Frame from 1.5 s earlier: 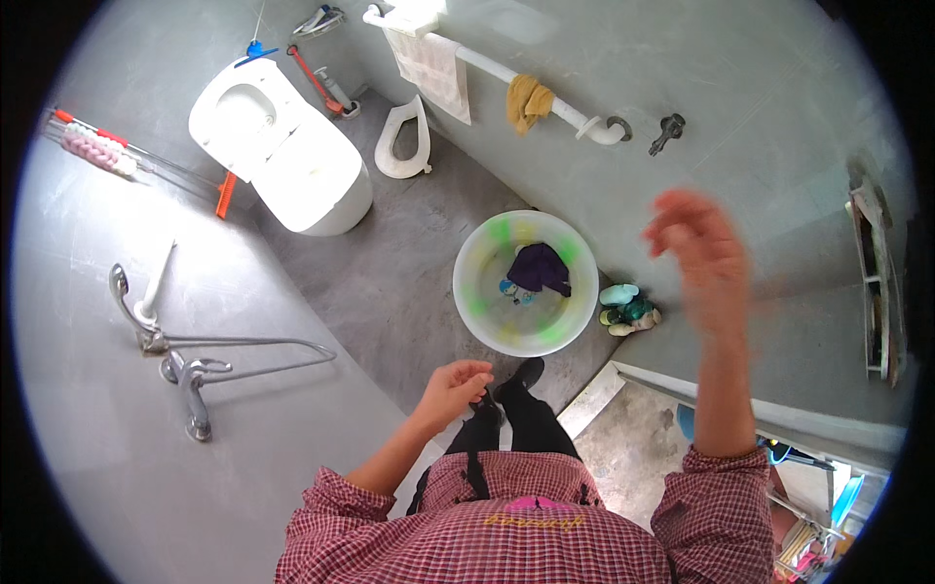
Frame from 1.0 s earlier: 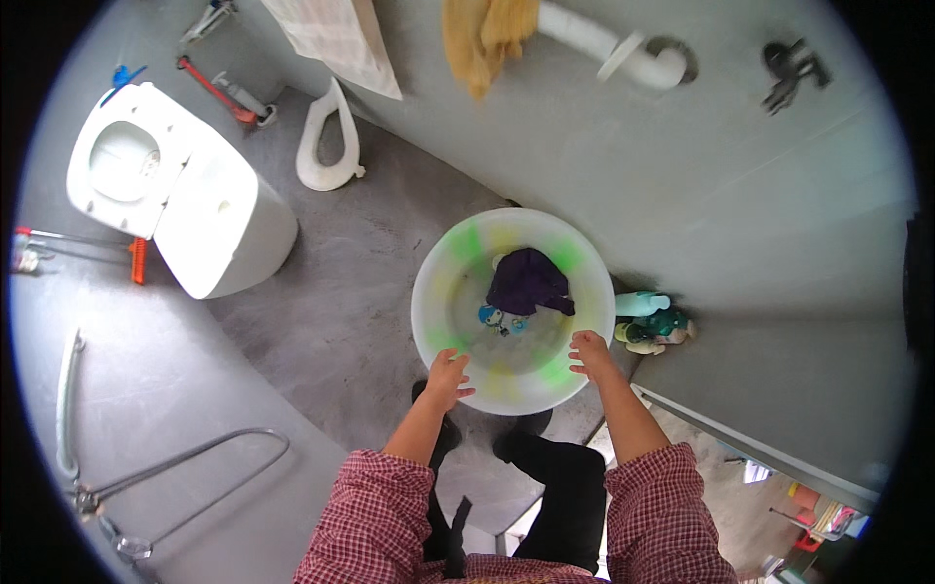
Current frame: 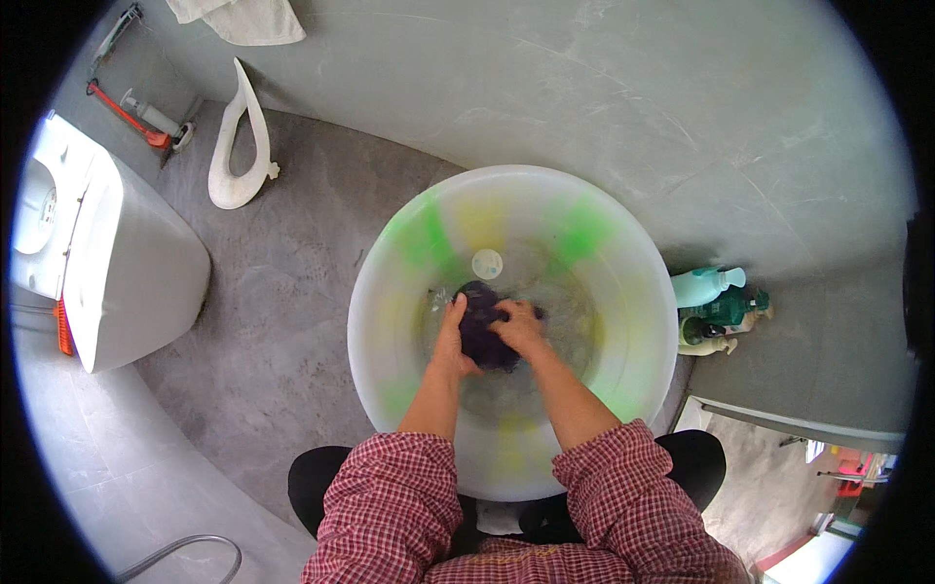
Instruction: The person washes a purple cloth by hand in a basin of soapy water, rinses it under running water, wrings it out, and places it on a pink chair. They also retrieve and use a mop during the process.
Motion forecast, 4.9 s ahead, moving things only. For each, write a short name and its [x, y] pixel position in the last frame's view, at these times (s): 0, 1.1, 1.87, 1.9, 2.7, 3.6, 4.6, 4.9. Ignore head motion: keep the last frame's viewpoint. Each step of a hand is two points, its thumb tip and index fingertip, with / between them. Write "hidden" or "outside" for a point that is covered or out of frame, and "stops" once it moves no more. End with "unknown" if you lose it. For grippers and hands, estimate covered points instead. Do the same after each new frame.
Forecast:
purple cloth: [485, 324] [441, 321] [433, 314] [431, 311] [467, 316] [471, 320] [442, 326] [450, 303]
left hand: [456, 299]/[473, 306] [422, 288]/[450, 300] [427, 282]/[456, 299] [425, 282]/[454, 296] [436, 292]/[448, 318] [440, 287]/[458, 307] [414, 283]/[448, 295] [450, 293]/[469, 294]
right hand: [488, 326]/[498, 308] [414, 359]/[430, 350] [429, 338]/[440, 340] [415, 351]/[428, 350] [473, 326]/[482, 317] [476, 323]/[486, 311] [432, 331]/[435, 328] [441, 314]/[456, 318]

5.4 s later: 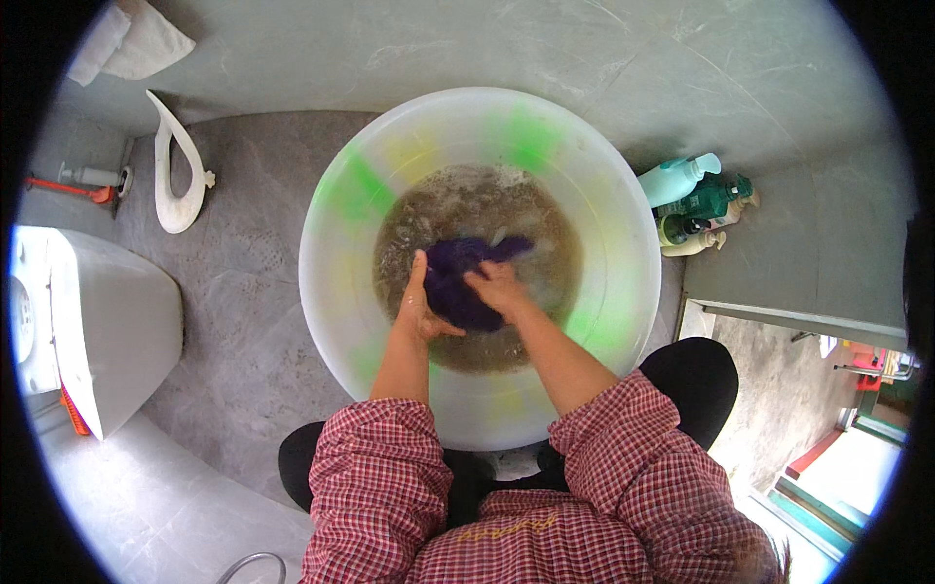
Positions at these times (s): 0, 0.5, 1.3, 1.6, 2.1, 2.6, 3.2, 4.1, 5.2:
purple cloth: [463, 280] [457, 286] [420, 272] [485, 291] [477, 224] [433, 41] [466, 247] [463, 190] [596, 44]
left hand: [417, 248]/[436, 263] [448, 253]/[465, 254] [406, 263]/[426, 261] [476, 272]/[462, 265] [430, 224]/[426, 202] unknown
right hand: [467, 275]/[481, 269] [450, 248]/[466, 255] [400, 305]/[411, 304] [500, 235]/[510, 241] [540, 186]/[521, 154] unknown

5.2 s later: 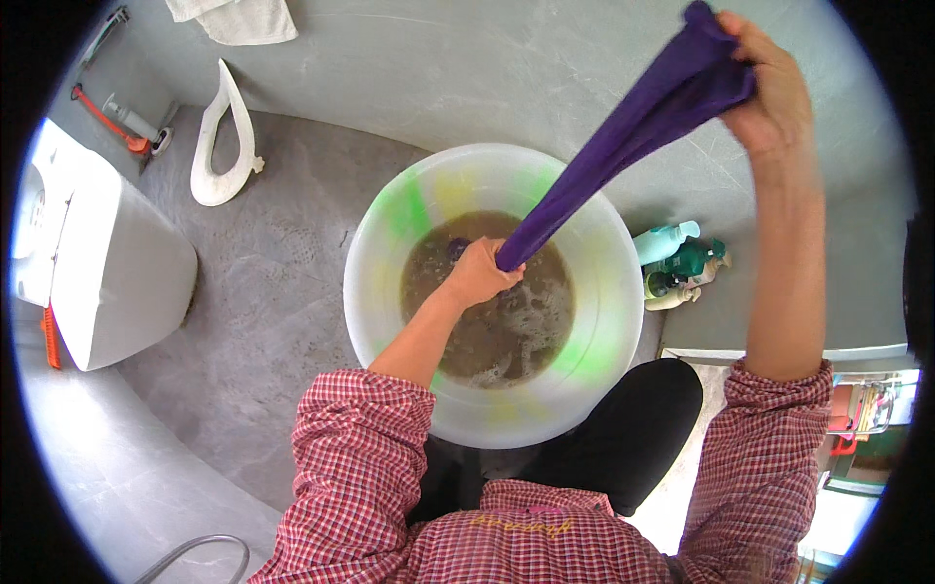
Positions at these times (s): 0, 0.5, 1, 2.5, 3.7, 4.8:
purple cloth: [621, 131] [660, 182] [581, 253] [518, 270] [524, 264] hidden
left hand: [519, 273]/[513, 265] [482, 322]/[478, 313] [501, 238]/[521, 268] [528, 317]/[484, 261] [541, 307]/[515, 294] [555, 289]/[561, 282]

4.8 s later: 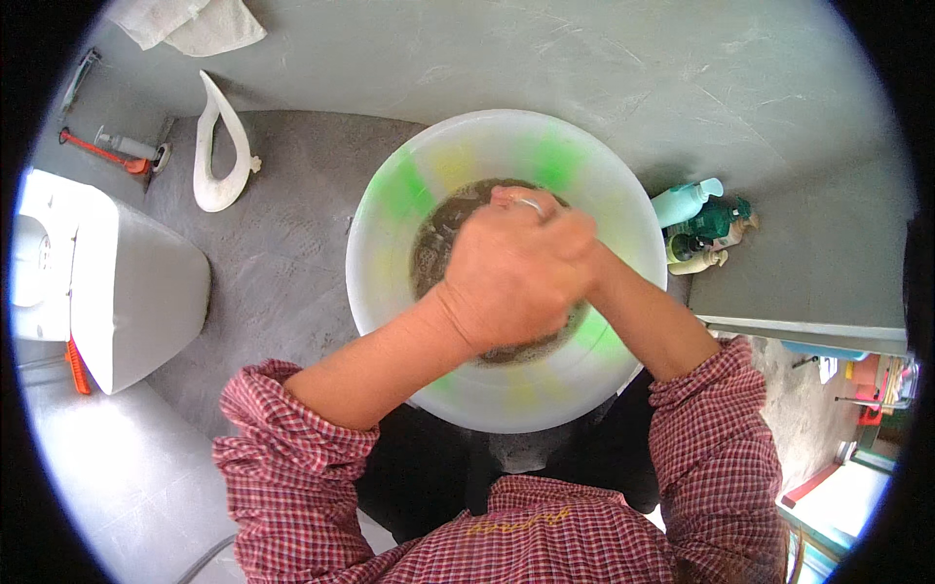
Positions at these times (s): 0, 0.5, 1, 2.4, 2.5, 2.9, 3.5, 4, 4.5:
purple cloth: hidden [533, 315] [550, 258] [185, 349] [176, 326] [170, 179] [194, 109] outside outside
white and green plastic basin: [505, 272] [505, 272] [505, 272] [414, 267] [401, 254] [395, 213] [401, 191] [412, 150] [453, 128]
left hand: [556, 269]/[561, 262] [592, 375]/[587, 363] [535, 300]/[529, 268] [155, 338]/[178, 327] [138, 303]/[161, 296] [135, 126]/[160, 133] [176, 50]/[180, 60] outside outside
right hand: [496, 196]/[493, 216] [479, 284]/[499, 298] [522, 184]/[528, 209] [554, 204]/[545, 192] [543, 195]/[536, 186] [535, 174]/[533, 177] [540, 164]/[539, 168] [534, 183]/[535, 187] [527, 201]/[529, 207]

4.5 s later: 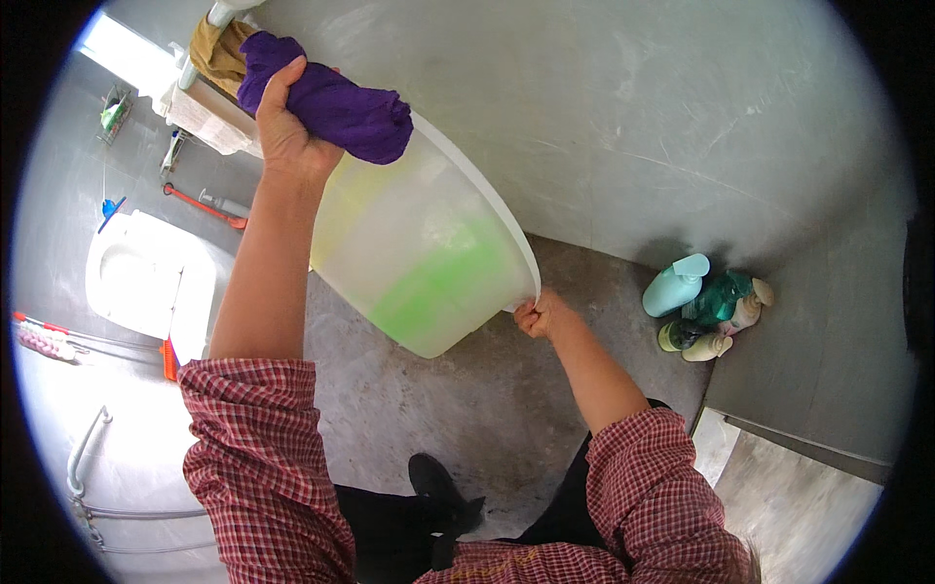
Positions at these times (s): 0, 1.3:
purple cloth: [330, 104] [458, 456]
white and green plastic basin: [421, 241] [494, 343]
left hand: [304, 60]/[308, 65] [468, 470]/[474, 458]
right hand: [520, 290]/[518, 297] [617, 156]/[627, 127]

